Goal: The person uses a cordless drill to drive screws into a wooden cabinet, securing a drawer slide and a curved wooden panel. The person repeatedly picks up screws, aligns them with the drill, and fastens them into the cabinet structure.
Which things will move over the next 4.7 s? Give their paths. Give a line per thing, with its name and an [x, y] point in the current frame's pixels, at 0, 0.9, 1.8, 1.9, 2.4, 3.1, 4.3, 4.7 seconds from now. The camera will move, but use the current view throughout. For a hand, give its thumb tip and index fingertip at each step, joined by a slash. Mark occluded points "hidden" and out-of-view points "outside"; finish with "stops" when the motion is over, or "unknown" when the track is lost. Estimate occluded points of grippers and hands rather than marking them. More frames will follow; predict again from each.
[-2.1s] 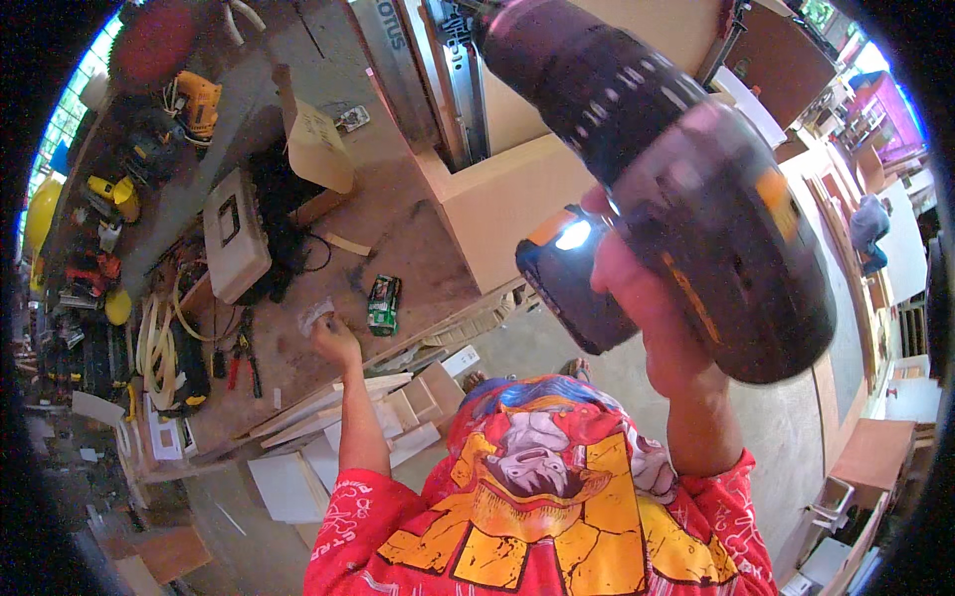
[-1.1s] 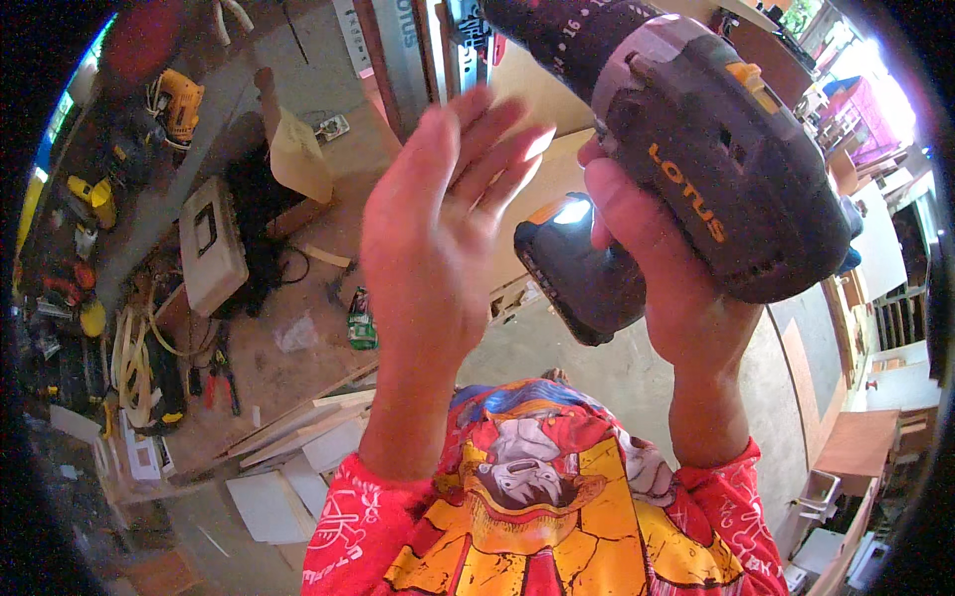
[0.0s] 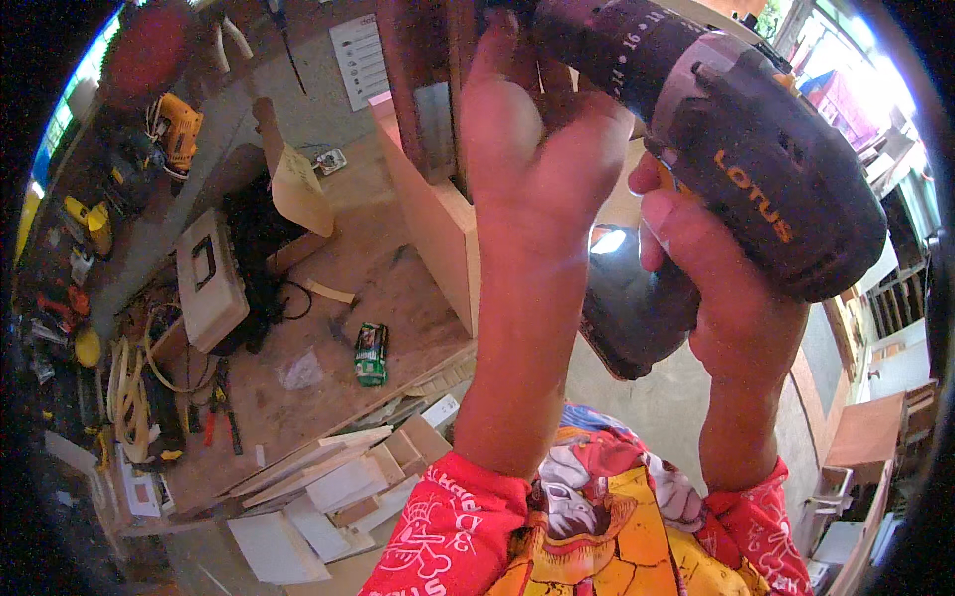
Lotus cordless drill: [724, 156] [713, 181] [748, 202] [748, 203] [769, 218] [769, 224] [740, 173] [727, 167]
right hand: [659, 208]/[656, 155] [661, 233]/[671, 179] [677, 248]/[710, 159] [679, 251]/[714, 158] [732, 264]/[768, 181] [722, 272]/[747, 177] [666, 227]/[676, 157] [655, 227]/[662, 168]

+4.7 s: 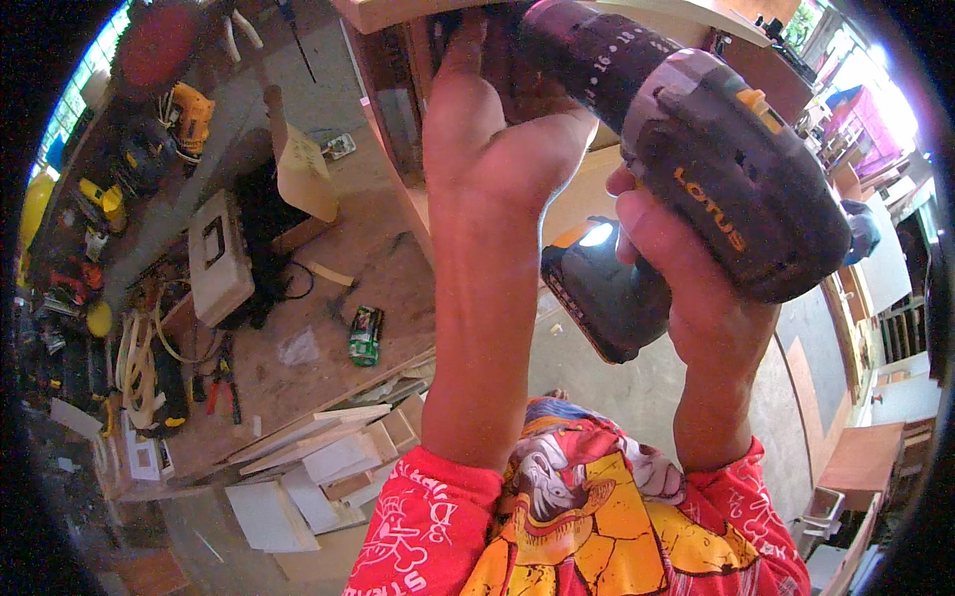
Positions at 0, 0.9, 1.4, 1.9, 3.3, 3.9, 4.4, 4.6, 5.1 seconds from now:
Lotus cordless drill: [694, 161] [662, 152] [673, 175] [696, 241] [585, 405] [579, 404] [611, 405] [610, 409] [600, 397]
left hand: [460, 8]/outside [455, 9]/[477, 3] [453, 12]/[473, 7] [450, 120]/[467, 142] [315, 386]/[308, 386] [329, 85]/[296, 88] [347, 43]/[317, 43] [361, 47]/[324, 44] [235, 325]/[224, 316]
right hand: [621, 212]/[636, 161] [598, 198]/[606, 145] [619, 218]/[630, 161] [651, 296]/[696, 197] [581, 451]/[583, 370] [575, 445]/[583, 368] [602, 444]/[607, 373] [600, 444]/[608, 372] [585, 430]/[597, 359]

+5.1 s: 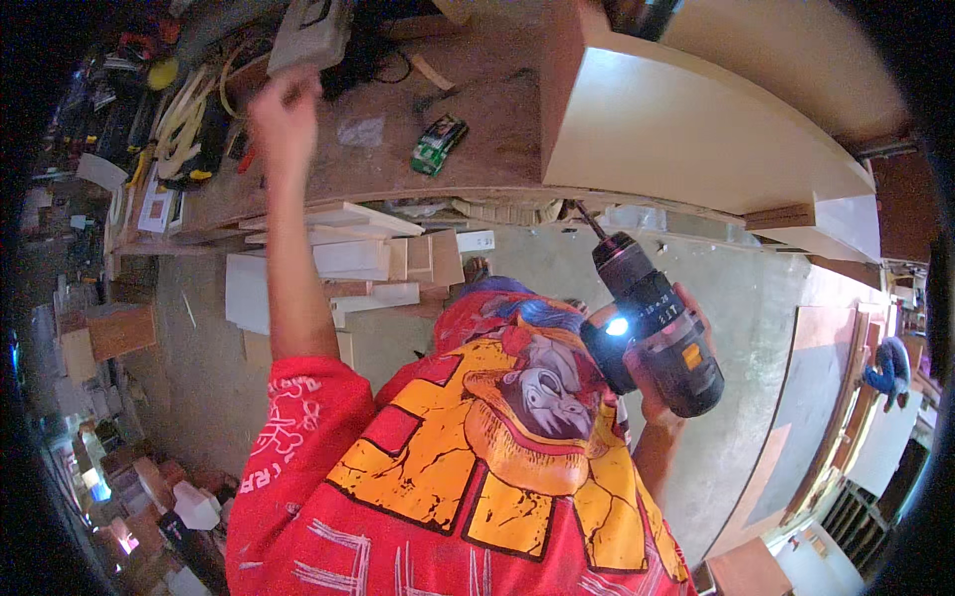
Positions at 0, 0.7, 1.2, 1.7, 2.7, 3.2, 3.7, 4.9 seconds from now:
Lotus cordless drill: [657, 328] [630, 310] [677, 355] [727, 344] [742, 220] [754, 212] [776, 177] [795, 161]
small silver screw: hidden hidden [634, 160] [682, 70] outside hidden hidden hidden
left hand: [316, 85]/[308, 73] [368, 133]/[370, 131] [608, 141]/[629, 141] [642, 37]/[674, 55] outside outside outside unknown
right hand: [626, 349]/[674, 291] [602, 343]/[649, 263] [631, 374]/[712, 313] [666, 336]/[779, 285] [691, 237]/[774, 222] [698, 228]/[808, 167] [707, 212]/[827, 123] [734, 209]/[832, 97]

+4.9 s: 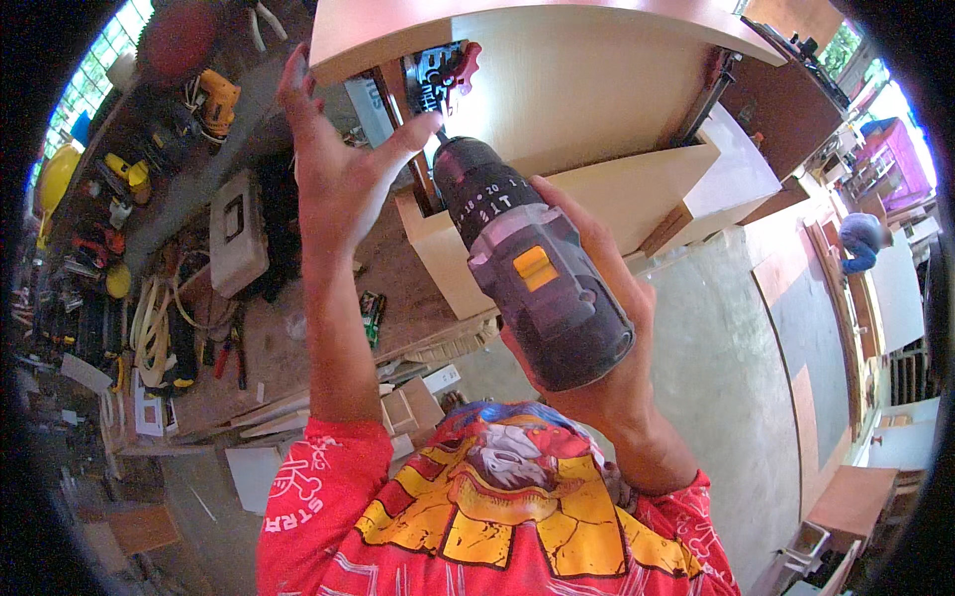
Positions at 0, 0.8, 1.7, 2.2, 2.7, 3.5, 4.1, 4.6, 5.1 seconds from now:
Lotus cordless drill: [530, 261] [491, 286] [482, 297] [513, 285] [516, 285] [508, 281] [496, 277] [512, 264] [511, 261]
left hand: [429, 121]/[326, 48] [415, 126]/[387, 65] [401, 139]/[363, 65] [421, 136]/[391, 56] [414, 139]/[378, 58] [411, 142]/[376, 66] [419, 134]/[340, 38] [397, 138]/[347, 32] [410, 134]/[331, 28]
right hand: [506, 320]/[539, 187] [481, 338]/[525, 198] [476, 340]/[511, 211] [485, 314]/[541, 198] [483, 316]/[539, 202] [483, 309]/[529, 201] [478, 326]/[513, 207] [500, 310]/[527, 193] [486, 300]/[524, 180]

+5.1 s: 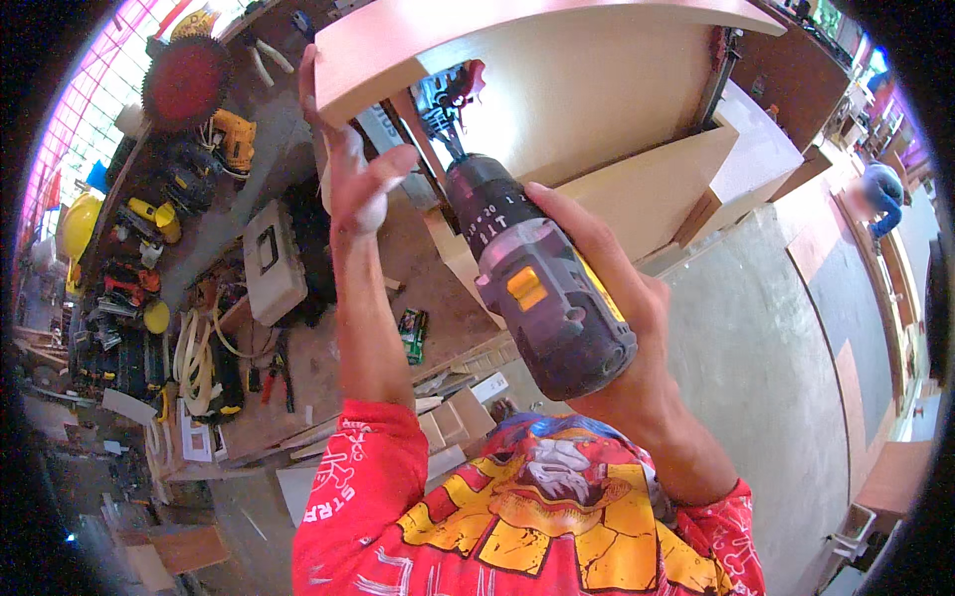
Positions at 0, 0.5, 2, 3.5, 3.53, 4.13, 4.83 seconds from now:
Lotus cordless drill: [537, 276] [553, 264] [618, 366] [595, 400] [604, 401] [659, 408] [636, 400]
small silver screw: hidden hidden hidden [429, 343] [438, 346] [524, 343] [504, 327]
left hand: [423, 156]/[328, 61] [452, 143]/[334, 54] [376, 78]/[346, 39] [418, 338]/[425, 333] [425, 339]/[433, 334] [512, 333]/[520, 333] [483, 316]/[498, 315]
right hand: [516, 316]/[539, 192] [541, 312]/[554, 185] [617, 413]/[613, 320] [583, 436]/[589, 365] [587, 435]/[597, 365] [653, 438]/[661, 363] [614, 424]/[647, 360]

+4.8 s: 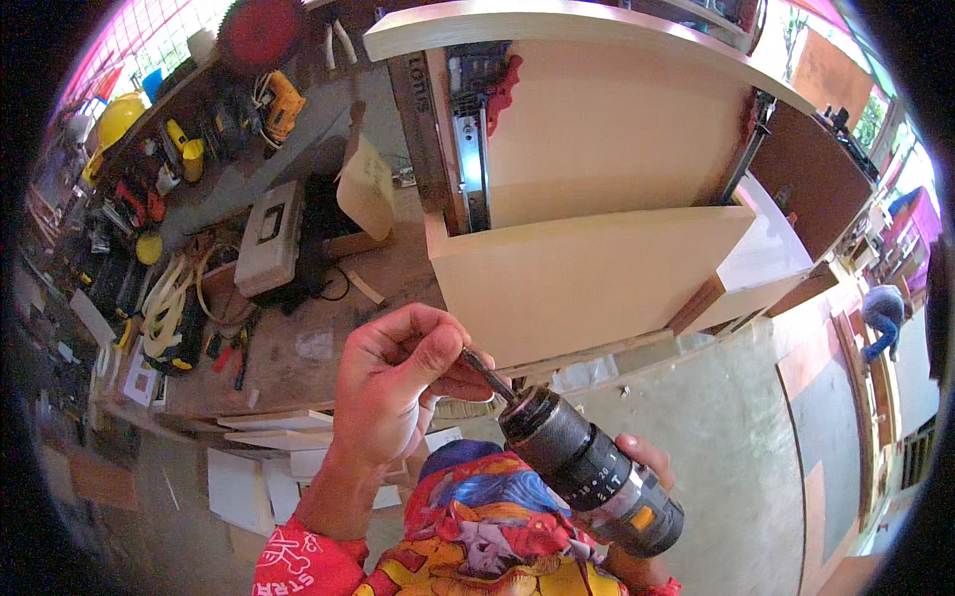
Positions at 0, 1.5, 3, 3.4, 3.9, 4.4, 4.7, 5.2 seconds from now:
Lotus cordless drill: [594, 477] [588, 443] [605, 404] [608, 401] [606, 395] [606, 389] [616, 367] [621, 354]
small silver screw: [461, 350] [480, 248] [499, 191] [507, 192] [509, 191] [506, 187] [516, 147] [517, 133]
left hand: [441, 328]/[459, 336] [435, 236]/[506, 258] [444, 53]/[429, 15] [455, 63]/[421, 11] [432, 46]/[413, 12] [438, 48]/[419, 18] [433, 48]/[416, 19] [430, 41]/[419, 12]
right hand: [562, 500]/[616, 433] [543, 471]/[613, 393] [561, 443]/[646, 364] [549, 439]/[654, 362] [547, 435]/[653, 359] [550, 435]/[660, 351] [558, 413]/[669, 322] [558, 397]/[671, 300]

